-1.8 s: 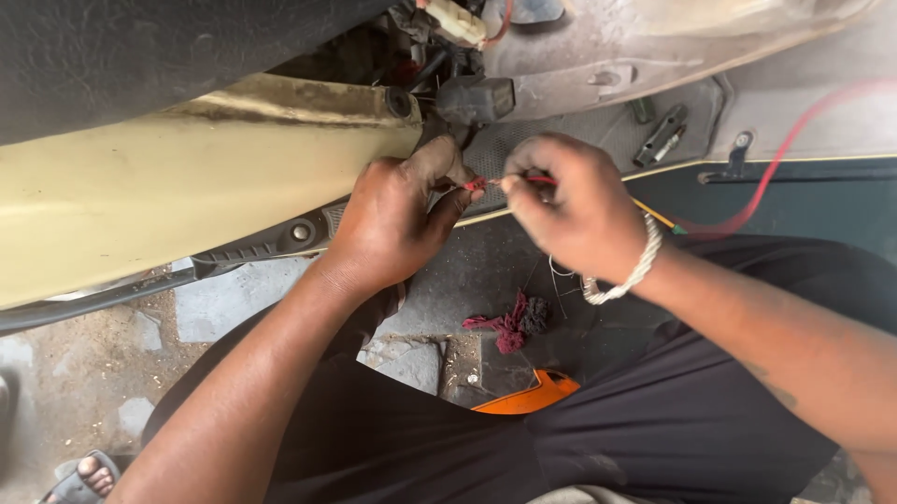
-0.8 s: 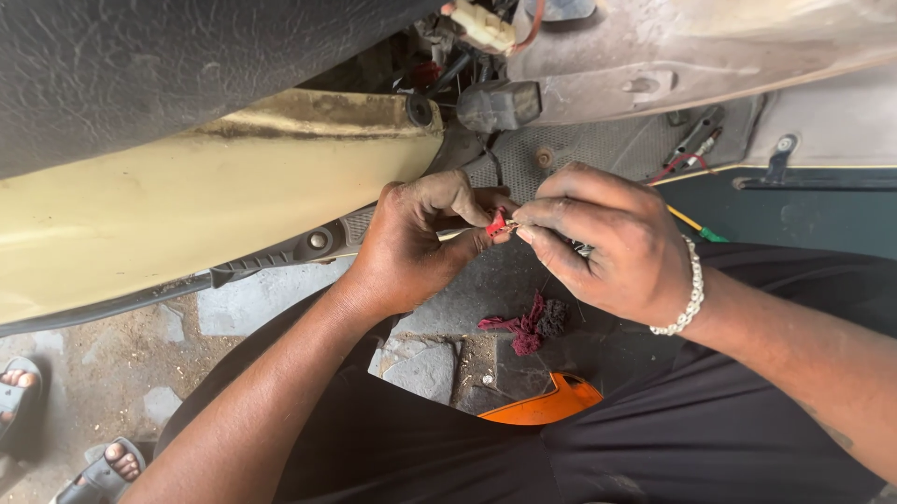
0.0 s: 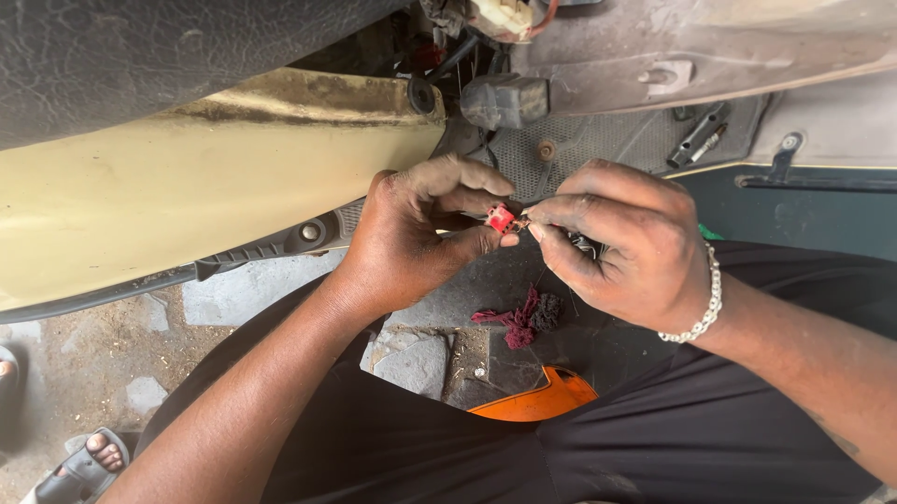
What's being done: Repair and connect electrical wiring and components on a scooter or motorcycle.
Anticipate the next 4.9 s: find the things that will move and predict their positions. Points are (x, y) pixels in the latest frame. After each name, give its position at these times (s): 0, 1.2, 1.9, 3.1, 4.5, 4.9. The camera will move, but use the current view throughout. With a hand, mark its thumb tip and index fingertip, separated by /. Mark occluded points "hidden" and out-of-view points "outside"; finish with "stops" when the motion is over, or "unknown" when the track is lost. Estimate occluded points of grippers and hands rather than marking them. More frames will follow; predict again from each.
small red plastic connector: (500, 218) (522, 214) (511, 215) (517, 258) (516, 271) (500, 242)
red wire with stripped end: (521, 224) (604, 297) (597, 257) (595, 192) (572, 216) (648, 191)
left hand: (511, 238)/(503, 199) (495, 229)/(506, 210) (497, 220)/(515, 206) (496, 268)/(520, 249) (519, 284)/(532, 264) (508, 263)/(519, 228)
right hand: (538, 228)/(538, 213) (541, 219)/(540, 226) (584, 215)/(570, 216) (524, 166)/(555, 87) (528, 207)/(535, 148) (593, 193)/(599, 148)

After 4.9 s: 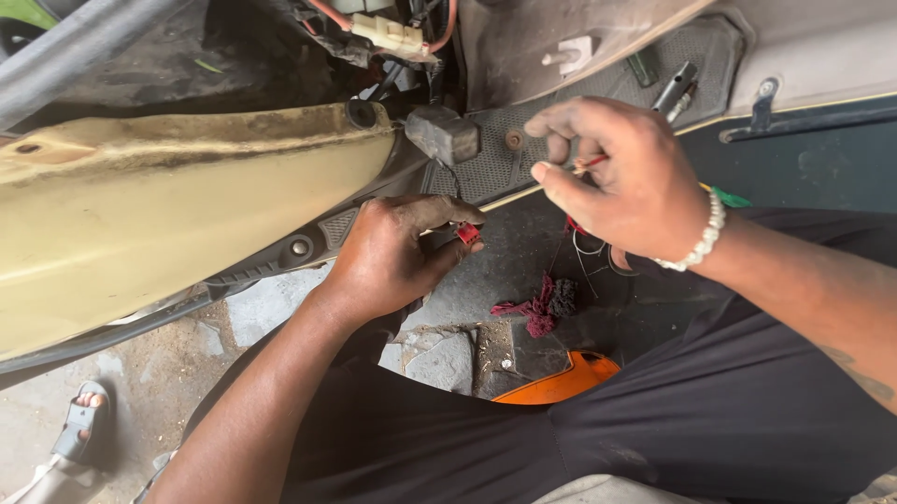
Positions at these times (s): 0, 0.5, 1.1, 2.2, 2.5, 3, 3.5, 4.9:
small red plastic connector: (467, 234) (468, 234) (465, 224) (409, 247) stops
red wire with stripped end: (591, 164) hidden hidden (716, 120) (669, 76) (652, 59) (633, 65) outside
grey plastic storage tub: (168, 49) (168, 49) (168, 49) (168, 49) (168, 49) (168, 49) (168, 49) outside
dusty beige plastic cover panel: (568, 42) (568, 42) (568, 42) (568, 42) (568, 42) outside outside outside
left hand: (475, 251)/(480, 218) (488, 266)/(478, 225) (479, 251)/(477, 207) (386, 115)/(334, 65) (256, 120)/(222, 111) outside outside outside
right hand: (541, 174)/(539, 132) (517, 213)/(521, 186) (512, 216)/(518, 188) (574, 104)/outside (602, 103)/outside outside outside outside

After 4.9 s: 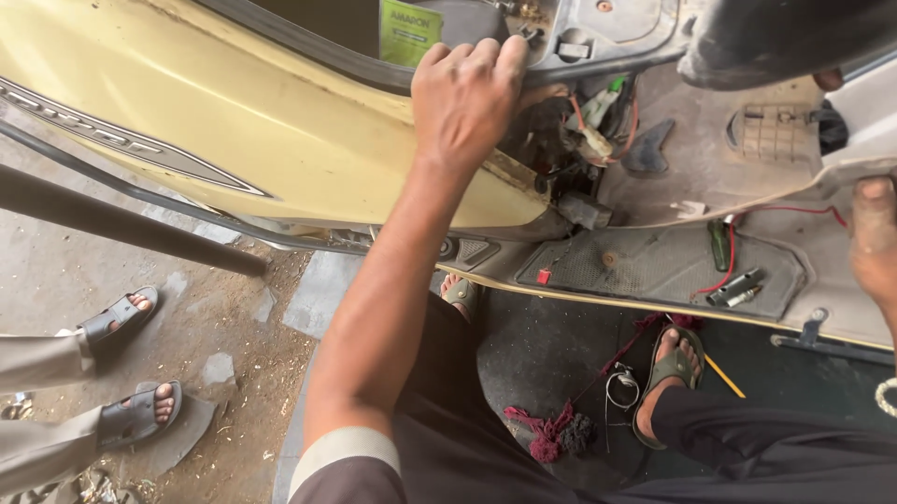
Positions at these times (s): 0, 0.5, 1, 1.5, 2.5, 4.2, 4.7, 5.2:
red wire with stripped end: (764, 210) (803, 214) (863, 220) outside hidden hidden outside outside
black scooter seat: (792, 35) (841, 44) (889, 54) (867, 124) hidden hidden (760, 181) (705, 74)
grey plastic storage tub: (421, 35) (459, 26) (496, 63) (553, 59) hidden hidden hidden outside
dusty beige plastic cover panel: (736, 154) (755, 164) (778, 176) (809, 193) hidden (880, 246) stops
left hand: (560, 88)/(507, 62) (638, 40)/(594, 2) (622, 91)/(636, 62) (496, 77)/(454, 39) unknown

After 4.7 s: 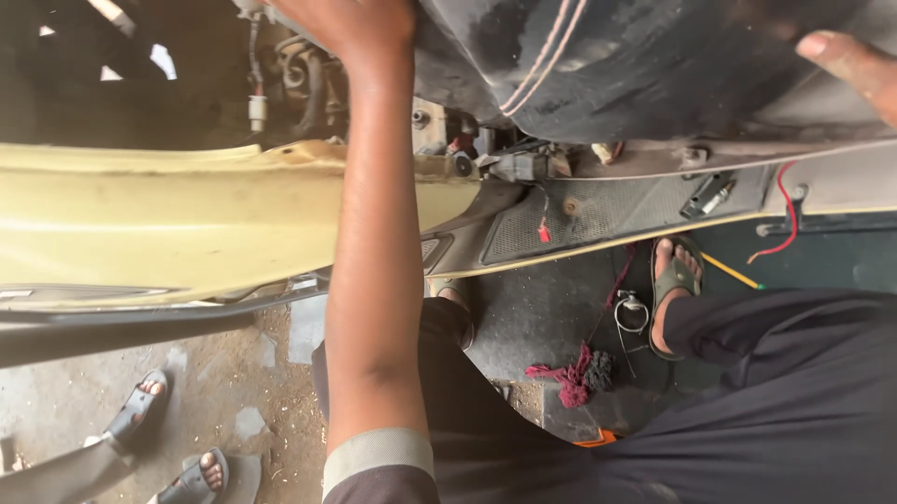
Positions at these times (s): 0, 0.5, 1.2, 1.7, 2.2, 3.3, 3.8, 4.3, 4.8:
red wire with stripped end: (792, 210) (792, 210) hidden hidden hidden (574, 173) (572, 183) (560, 198) (552, 231)
black scooter seat: (652, 63) (607, 38) stops
right hand: (856, 44)/(828, 57) (772, 30)/(770, 32) (695, 233)/(710, 154) (759, 149)/(806, 83) (680, 221)/(714, 178) (566, 193)/(558, 175) (569, 206)/(562, 193) (564, 215)/(559, 214) (575, 243)/(561, 226)

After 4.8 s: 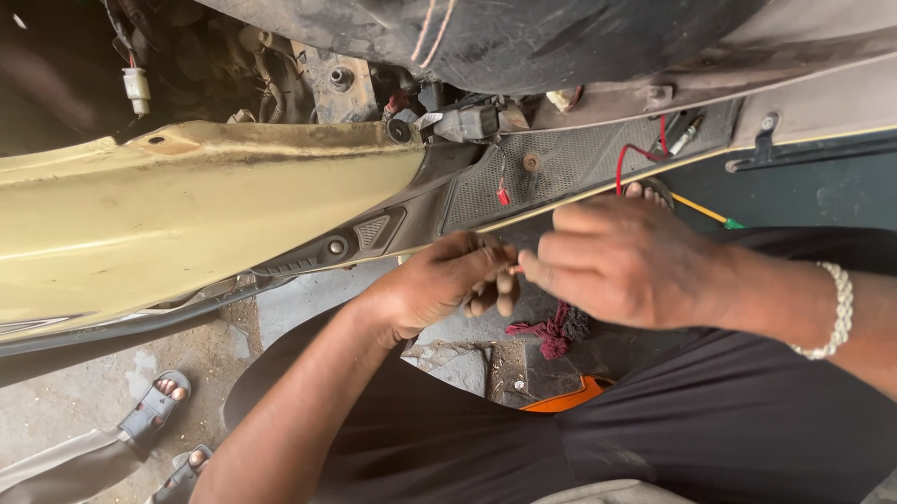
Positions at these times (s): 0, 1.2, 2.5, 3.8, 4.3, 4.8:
small red plastic connector: (503, 197) (503, 197) (503, 197) (496, 204) (472, 211) (476, 217)
red wire with stripped end: (516, 269) (541, 271) (535, 255) (583, 194) (551, 203) (539, 208)
left hand: (505, 245)/(514, 274) (507, 256)/(508, 294) (511, 255)/(504, 288) (505, 204)/(498, 176) (497, 216)/(491, 186) (504, 224)/(496, 192)
right hand: (545, 277)/(527, 260) (561, 269)/(546, 257) (541, 260)/(558, 252) (558, 202)/(554, 197) (525, 212)/(530, 206) (514, 212)/(534, 204)

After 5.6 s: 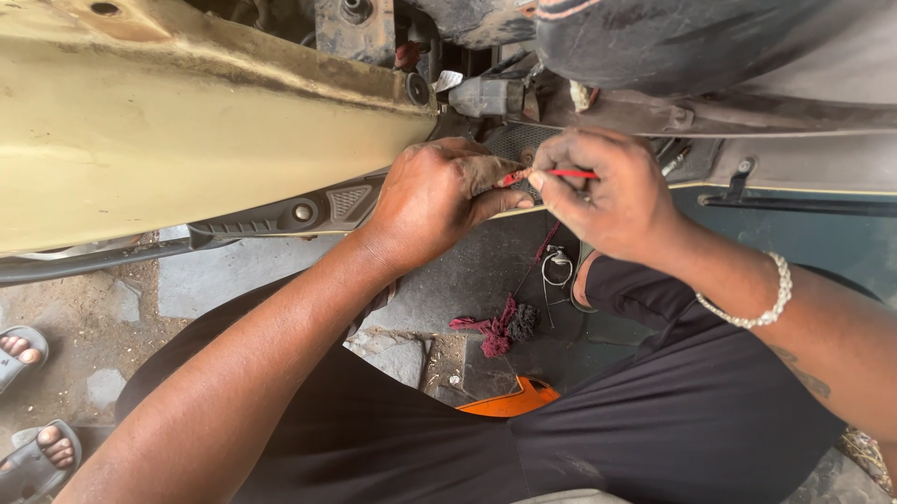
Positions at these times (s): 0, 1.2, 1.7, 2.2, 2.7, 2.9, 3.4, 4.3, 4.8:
small red plastic connector: (507, 181) (506, 160) (510, 165) (516, 166) (513, 185) (513, 186) (514, 185) (515, 190) (507, 167)
red wire with stripped end: (566, 174) (567, 170) (560, 208) (545, 261) (572, 185) (570, 189) (536, 181) (527, 188) (556, 178)
left hand: (523, 204)/(513, 168) (502, 173)/(498, 165) (509, 179)/(505, 168) (500, 168)/(501, 154) (502, 193)/(495, 183) (506, 196)/(498, 186) (506, 199)/(500, 183) (498, 198)/(503, 187) (503, 185)/(504, 160)
right hand: (538, 179)/(545, 171) (535, 170)/(538, 167) (531, 170)/(532, 166) (548, 172)/(535, 178) (545, 188)/(552, 181) (542, 191)/(558, 186) (532, 189)/(550, 191) (531, 196)/(542, 196) (546, 189)/(544, 180)

